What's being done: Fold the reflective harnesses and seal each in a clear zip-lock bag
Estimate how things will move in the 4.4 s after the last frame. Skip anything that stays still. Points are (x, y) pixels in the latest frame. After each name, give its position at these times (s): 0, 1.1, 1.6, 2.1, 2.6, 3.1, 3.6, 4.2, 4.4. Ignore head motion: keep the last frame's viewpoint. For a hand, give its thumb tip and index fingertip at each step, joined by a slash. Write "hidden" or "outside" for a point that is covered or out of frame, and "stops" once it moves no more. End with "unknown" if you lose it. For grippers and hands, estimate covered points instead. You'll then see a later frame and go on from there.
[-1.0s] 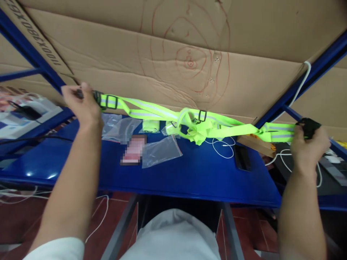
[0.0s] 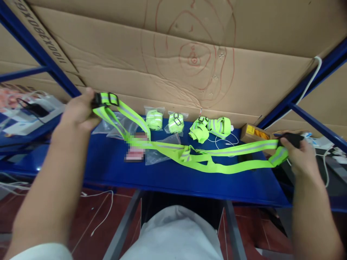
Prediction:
neon yellow reflective harness with black buckle: (184, 154) (195, 156) (193, 159) (189, 156) (192, 162) (194, 163) (202, 174) (195, 172) (195, 172)
left hand: (98, 84)/(100, 96) (183, 147)/(188, 148) (186, 150)/(186, 152) (183, 152)/(187, 151) (187, 157)/(191, 157) (190, 161)/(195, 157) (202, 175)/(204, 160) (185, 156)/(189, 155) (188, 156)/(195, 155)
right hand: (273, 136)/(276, 136) (206, 163)/(209, 163) (197, 159)/(198, 156) (207, 152)/(207, 148) (206, 163)/(200, 160) (203, 160)/(200, 158) (206, 159)/(208, 159) (222, 164)/(221, 169) (201, 168)/(201, 159)

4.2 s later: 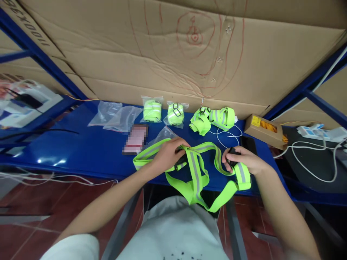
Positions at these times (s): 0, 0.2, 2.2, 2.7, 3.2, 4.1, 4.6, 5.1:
neon yellow reflective harness with black buckle: (194, 166) (195, 167) hidden hidden (191, 136) (200, 157) (202, 158) (197, 155)
right hand: (224, 159)/(223, 164) (202, 163)/(201, 153) unknown

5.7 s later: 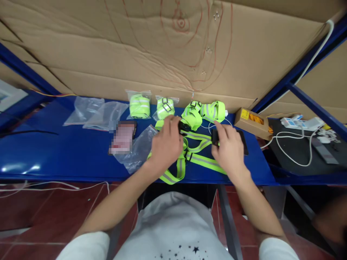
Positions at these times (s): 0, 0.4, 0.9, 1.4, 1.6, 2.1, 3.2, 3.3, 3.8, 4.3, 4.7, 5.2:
neon yellow reflective harness with black buckle: (190, 149) (193, 151) (193, 149) (188, 142) (186, 133) (190, 138) (185, 144) (186, 142) (184, 142) (190, 143) (194, 141) (190, 142)
left hand: (176, 133)/(179, 117) (185, 137)/(187, 123) (186, 136)/(189, 125) (194, 143)/(190, 122) (188, 131)/(186, 120) (195, 123)/(195, 119) (195, 134)/(197, 128) (196, 137)/(198, 133) (195, 147)/(199, 146) (200, 150)/(205, 150) (199, 150)/(201, 152) (198, 147)/(196, 148)
right hand: (218, 142)/(215, 121) (204, 140)/(204, 120) (202, 135)/(199, 119) (198, 137)/(190, 111) (197, 147)/(197, 105) (198, 119)/(196, 120) (187, 119)/(187, 119) (191, 114)/(194, 120) (190, 123)/(186, 123) (193, 124)/(196, 125) (199, 116)/(199, 123) (186, 136)/(188, 122)

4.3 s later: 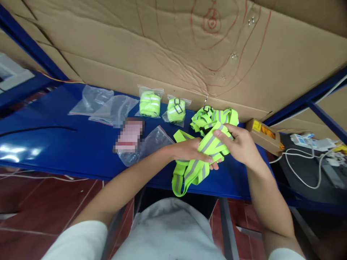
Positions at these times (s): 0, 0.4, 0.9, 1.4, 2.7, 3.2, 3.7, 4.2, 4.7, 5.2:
neon yellow reflective harness with black buckle: (206, 153) (210, 151) (204, 151) (212, 148) (245, 130) (236, 130) (203, 153) (205, 151) (204, 154) (199, 153)
left hand: (218, 164)/(220, 163) (216, 164)/(216, 164) (213, 158)/(210, 158) (217, 160)/(215, 163) (188, 151)/(192, 160) (233, 165)/(231, 130) (212, 161)/(208, 160) (207, 160)/(210, 145) (213, 162)/(209, 160) (212, 155)/(208, 158)
right hand: (212, 133)/(213, 134) (219, 126)/(215, 132) (201, 144)/(203, 129) (217, 127)/(211, 128) (258, 119)/(277, 99) (234, 132)/(246, 94) unknown

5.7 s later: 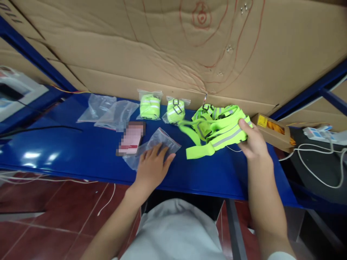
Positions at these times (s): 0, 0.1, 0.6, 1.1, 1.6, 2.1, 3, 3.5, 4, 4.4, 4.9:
neon yellow reflective harness with black buckle: (223, 131) (227, 132) (212, 139) (203, 148) (200, 146) (201, 148) (200, 147) (206, 139) (205, 132) (221, 124) (213, 136)
clear zip-lock bag: (155, 147) (162, 144) (167, 142) (167, 142) (167, 142) (167, 142) (167, 142) (167, 142) (167, 142) (176, 148) (177, 153)
left hand: (173, 153)/(169, 146) (178, 150)/(174, 143) (215, 158)/(215, 137) (209, 164)/(209, 161) (208, 160)/(209, 150) (210, 162)/(212, 160) (209, 161)/(206, 170) (210, 150)/(205, 153) (197, 127)/(198, 141) (194, 152)/(193, 136) (201, 153)/(199, 147)
right hand: (236, 120)/(231, 117) (242, 118)/(235, 117) (214, 138)/(216, 125) (210, 127)/(205, 129) (196, 144)/(197, 130) (195, 146)/(195, 129) (209, 136)/(204, 132) (199, 141)/(207, 128) (201, 136)/(207, 122) (215, 125)/(222, 117) (216, 134)/(210, 133)

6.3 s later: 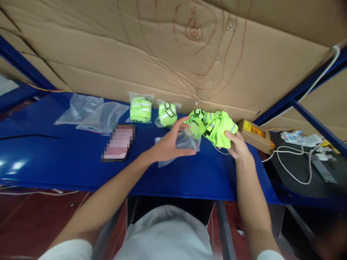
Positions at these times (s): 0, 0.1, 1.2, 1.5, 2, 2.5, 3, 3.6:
neon yellow reflective harness with black buckle: (221, 130) (218, 129) (194, 142) (194, 144) (192, 150) (191, 156) (191, 159) (182, 157)
clear zip-lock bag: (179, 146) (177, 143) (170, 153) (173, 157) (172, 167) (172, 169) (180, 168) (181, 154)
left hand: (196, 153)/(191, 120) (196, 155)/(191, 118) (195, 152)/(194, 136) (196, 154)/(195, 132) (196, 159)/(197, 139) (199, 168)/(197, 158) (203, 160)/(203, 142) (194, 140)/(191, 126)
right hand: (220, 135)/(214, 129) (218, 130)/(215, 127) (193, 147)/(192, 134) (193, 144)/(194, 137) (196, 143)/(192, 141) (196, 147)/(193, 151) (193, 145)/(197, 153) (191, 150)/(189, 137)

